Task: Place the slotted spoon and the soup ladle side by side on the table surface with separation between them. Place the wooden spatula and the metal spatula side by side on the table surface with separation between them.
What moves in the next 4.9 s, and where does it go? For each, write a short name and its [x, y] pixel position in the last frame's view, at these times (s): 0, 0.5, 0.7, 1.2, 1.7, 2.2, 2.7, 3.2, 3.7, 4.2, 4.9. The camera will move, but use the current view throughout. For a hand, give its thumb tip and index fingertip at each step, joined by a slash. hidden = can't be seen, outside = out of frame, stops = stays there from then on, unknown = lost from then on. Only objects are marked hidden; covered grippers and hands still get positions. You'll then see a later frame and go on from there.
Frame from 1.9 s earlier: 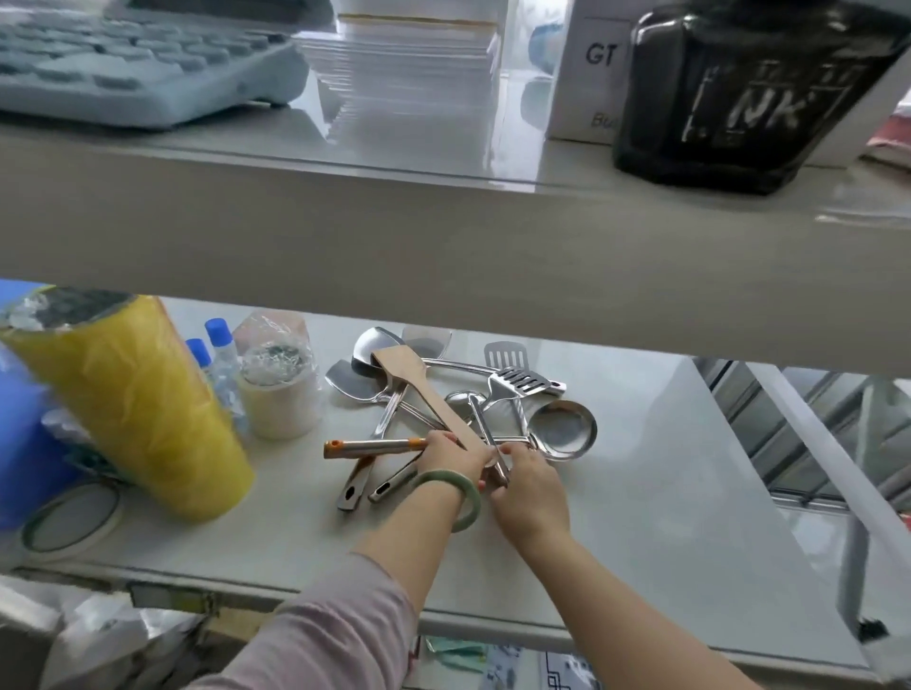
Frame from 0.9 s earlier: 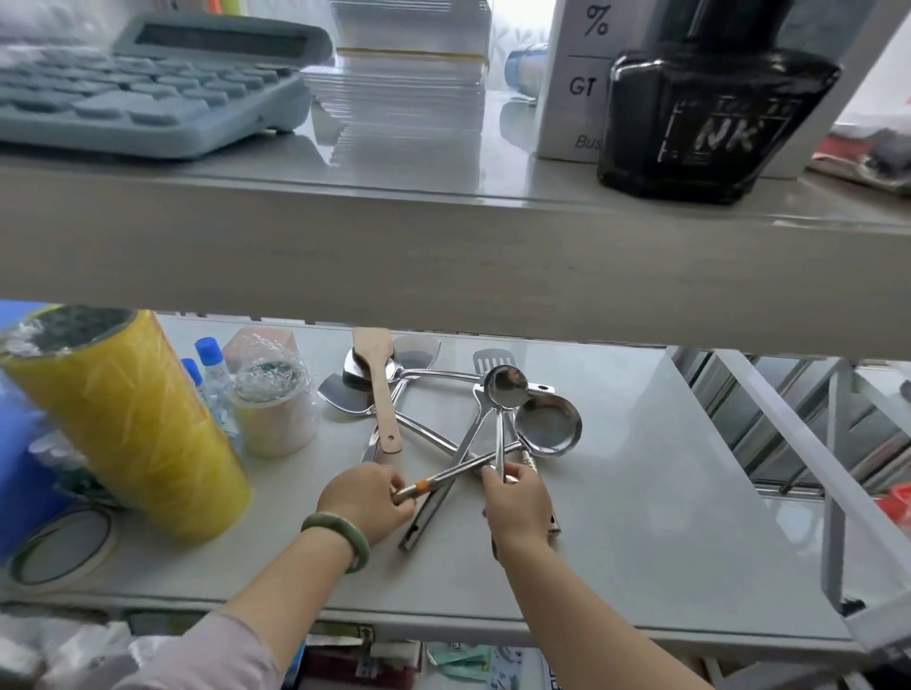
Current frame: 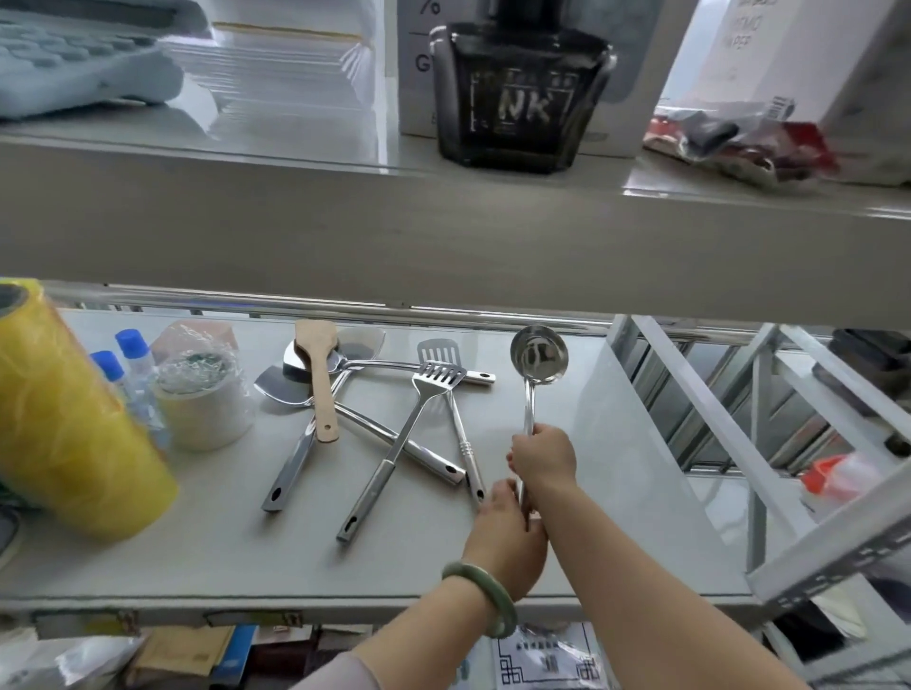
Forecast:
large ladle with orange-trimmed handle: [528, 420] [620, 428] [618, 427] [617, 442] stops
small steel ladle: [530, 410] [613, 430] [607, 436] stops
slotted steel turner: [399, 447] [399, 447] [399, 447] [399, 447] [401, 441] [410, 431] [461, 408] [534, 423] [561, 430] [551, 432] [551, 432]
slotted steel turner: [458, 423] [458, 423] [458, 423] [458, 423] [455, 417] [501, 425] [505, 398] [547, 419] [578, 426] [580, 424] [511, 420]
left hand: [535, 510]/[531, 498] [628, 541]/[622, 512] [628, 544]/[620, 505] [492, 451]/[500, 425] [389, 487]/[381, 452] [393, 478]/[389, 450] [463, 439]/[478, 443] [548, 462]/[569, 465] [580, 477]/[592, 468] [545, 471]/[543, 445] [323, 430]/[294, 415]
right hand: [518, 444]/[509, 448] [615, 459]/[613, 456] [609, 453]/[611, 455] [566, 418]/[592, 388] [461, 452]/[472, 435] [502, 464]/[508, 456] [505, 428]/[510, 411] [547, 446]/[550, 431] [575, 455]/[575, 445] [573, 463]/[583, 460] [398, 439]/[414, 407]

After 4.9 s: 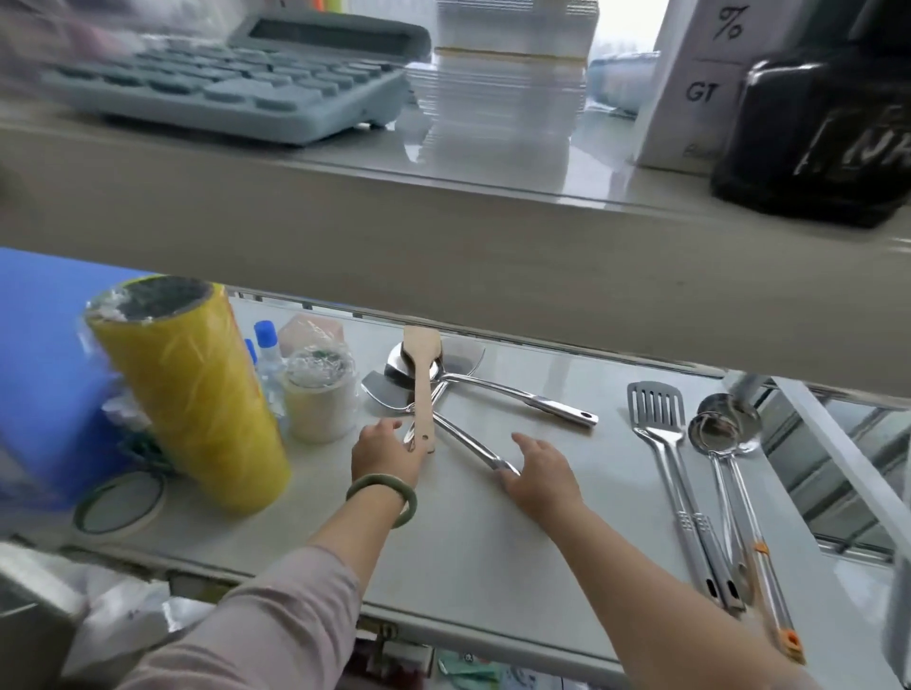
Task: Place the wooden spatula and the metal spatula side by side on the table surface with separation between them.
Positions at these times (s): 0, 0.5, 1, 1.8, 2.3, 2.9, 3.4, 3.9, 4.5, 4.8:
wooden spatula: [423, 387] [423, 387] [446, 385] [586, 399] [628, 436] [627, 446] stops
solid steel spatula: [455, 432] [429, 427] [410, 439] [410, 439] [410, 439] [410, 439] [410, 439] [410, 439] [414, 449] [422, 449]
solid steel spatula: [413, 428] [442, 443] [444, 446] [442, 445] [431, 437] [417, 444] [434, 441] [465, 447] [462, 457] [451, 458]
solid steel spatula: [495, 387] [495, 387] [495, 387] [495, 387] [495, 387] [481, 409] [490, 417] [477, 443] [467, 448] [455, 450]
left hand: [428, 442]/[399, 422] [452, 478]/[439, 459] [464, 501]/[434, 467] [456, 499]/[430, 461] [448, 494]/[410, 444] [411, 500]/[394, 481] [428, 474]/[424, 470] [457, 496]/[482, 495] [449, 489]/[437, 476] [457, 472]/[458, 480]
right hand: [500, 463]/[516, 432] [464, 480]/[463, 459] [462, 420]/[492, 446] [594, 446]/[607, 446] [650, 483]/[674, 490] [552, 434]/[544, 420] [497, 458]/[509, 473] [461, 480]/[469, 486] [454, 503]/[448, 489] [453, 476]/[433, 488]

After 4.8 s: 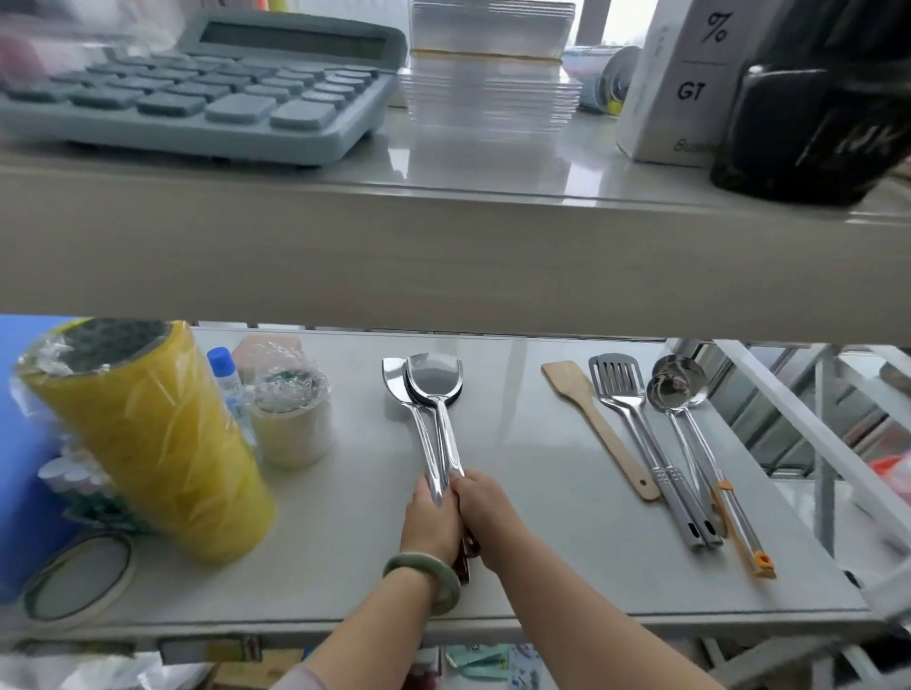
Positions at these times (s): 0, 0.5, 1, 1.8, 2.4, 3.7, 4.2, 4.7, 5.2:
large ladle with orange-trimmed handle: [713, 460] [713, 460] [713, 460] [709, 448] [721, 431] [724, 454] stops
solid steel spatula: [428, 455] [516, 455] [672, 440] [672, 444] [687, 454] [624, 441] [428, 446] [375, 450] [367, 453]
solid steel spatula: [444, 458] [516, 452] [646, 438] [648, 445] [664, 449] [612, 446] [447, 453] [402, 453] [400, 462]
solid steel spatula: [451, 450] [520, 454] [667, 437] [669, 443] [697, 445] [638, 438] [463, 440] [416, 447] [425, 444]
left hand: [455, 471]/[456, 478] [546, 487]/[527, 473] [688, 469]/[637, 448] [703, 498]/[623, 439] [693, 490]/[640, 461] [643, 472]/[621, 473] [458, 474]/[432, 467] [408, 475]/[379, 473] [368, 489]/[354, 489]
right hand: [451, 476]/[433, 491] [528, 456]/[505, 470] [677, 450]/[656, 448] [733, 489]/[715, 479] [706, 465]/[692, 444] [622, 454]/[617, 439] [453, 464]/[452, 455] [408, 467]/[399, 459] [428, 475]/[414, 474]

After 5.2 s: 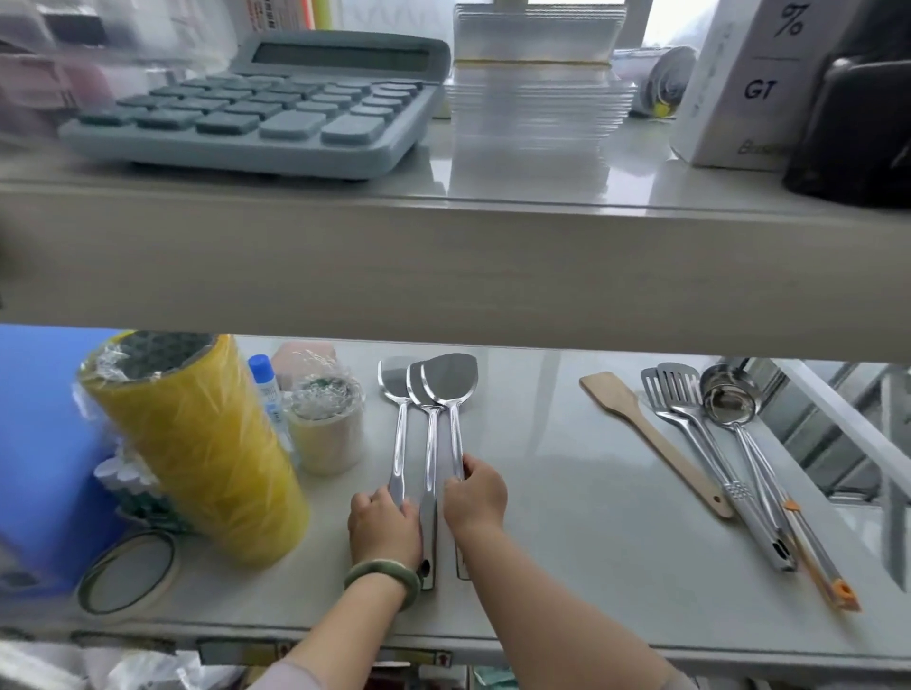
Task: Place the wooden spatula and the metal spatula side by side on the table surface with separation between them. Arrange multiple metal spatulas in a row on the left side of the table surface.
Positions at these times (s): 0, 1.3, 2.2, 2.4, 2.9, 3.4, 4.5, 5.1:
slotted steel turner: [716, 467] [721, 466] [658, 453] [590, 441] [527, 464] [532, 466] stops
slotted steel turner: [729, 465] [732, 463] [695, 440] [645, 439] [582, 457] [577, 465] stops
solid steel spatula: [457, 455] [479, 468] stops
left hand: [399, 500]/[385, 499] [758, 513]/[717, 492] [693, 488]/[672, 472] [623, 494]/[591, 470] [540, 514]/[515, 491] [560, 512]/[523, 478] [798, 522]/[781, 509] [788, 517]/[802, 536]
right hand: [460, 488]/[445, 486] [766, 495]/[740, 457] [702, 470]/[686, 456] [649, 470]/[635, 461] [577, 488]/[584, 492] [589, 483]/[594, 475] [808, 505]/[804, 499] [786, 503]/[778, 521]

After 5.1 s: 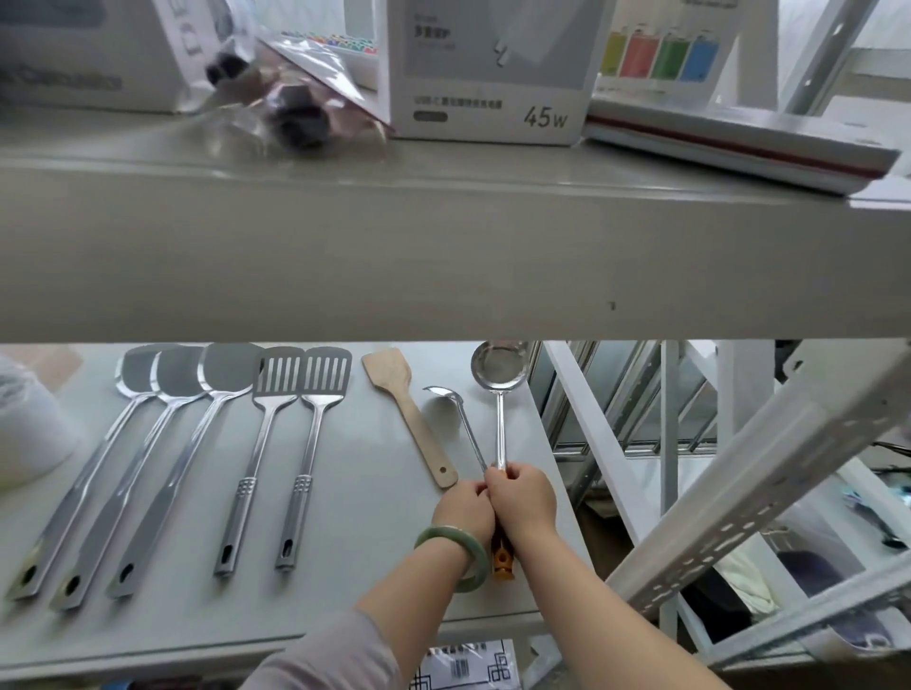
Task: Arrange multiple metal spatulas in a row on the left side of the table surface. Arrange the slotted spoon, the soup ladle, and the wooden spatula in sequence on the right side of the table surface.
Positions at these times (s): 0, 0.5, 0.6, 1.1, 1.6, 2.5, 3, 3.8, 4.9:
wooden spatula: [411, 415] [411, 415] [411, 415] [411, 415] [414, 415] [507, 444] stops
large ladle with orange-trimmed handle: [501, 441] [454, 427] [432, 417] [381, 447] [385, 449] [385, 449] [435, 434] stops
small steel ladle: [474, 445] [436, 419] [408, 420] [359, 457] [358, 456] [383, 450] [377, 449] [411, 454] [411, 454]
solid steel spatula: [182, 467] [182, 467] [182, 467] [182, 467] [182, 467] [182, 467] [182, 467] [182, 467] [157, 445]
left hand: [486, 485]/[502, 501] [436, 466]/[432, 455] [410, 461]/[410, 451] [360, 488]/[363, 488] [405, 511]/[380, 469] [434, 494]/[411, 458] [399, 488]/[396, 459] [176, 490]/[193, 456] [39, 532]/[49, 488]
right hand: [489, 471]/[483, 489] [442, 460]/[442, 479] [413, 454]/[419, 473] [378, 476]/[379, 493] [440, 463]/[435, 459] [497, 495]/[507, 480] [425, 482]/[424, 458] [287, 463]/[297, 417] [169, 490]/[193, 444]

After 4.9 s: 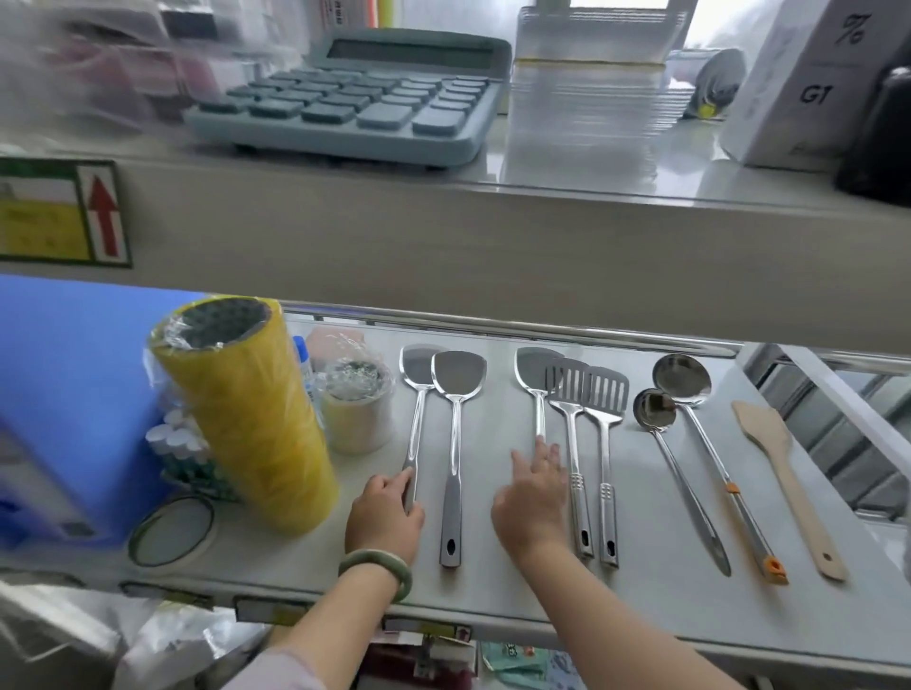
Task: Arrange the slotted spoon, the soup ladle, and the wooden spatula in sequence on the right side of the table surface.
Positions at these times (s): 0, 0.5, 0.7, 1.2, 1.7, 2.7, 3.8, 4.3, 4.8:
large ladle with orange-trimmed handle: [719, 462] [719, 462] [719, 462] [719, 462] [719, 462] [719, 462] [720, 464] [748, 464] [763, 448]
small steel ladle: [680, 478] [680, 478] [680, 478] [680, 478] [680, 478] [680, 478] [680, 478] [696, 479] [761, 484]
slotted steel turner: [574, 455] [574, 455] [574, 455] [574, 455] [574, 455] [583, 458] [617, 452] stops
slotted steel turner: [605, 464] [605, 464] [605, 464] [605, 464] [605, 464] [623, 468] [683, 469] stops
solid steel spatula: [454, 455] [479, 441] [486, 442] [484, 447] [485, 449] [477, 453] stops
left hand: [413, 496]/[405, 460] [418, 498]/[407, 458] [417, 497]/[407, 457] [423, 488]/[411, 453] [507, 515]/[481, 468] [614, 520]/[599, 509] [716, 512]/[697, 483] [759, 544]/[739, 529] [808, 540]/[832, 554]
right hand: [512, 478]/[517, 440] [472, 480]/[477, 445] [477, 478]/[481, 446] [505, 467]/[507, 441] [537, 494]/[549, 487] [634, 514]/[631, 517] [751, 500]/[746, 489] [779, 528]/[800, 545] [803, 511]/[816, 527]

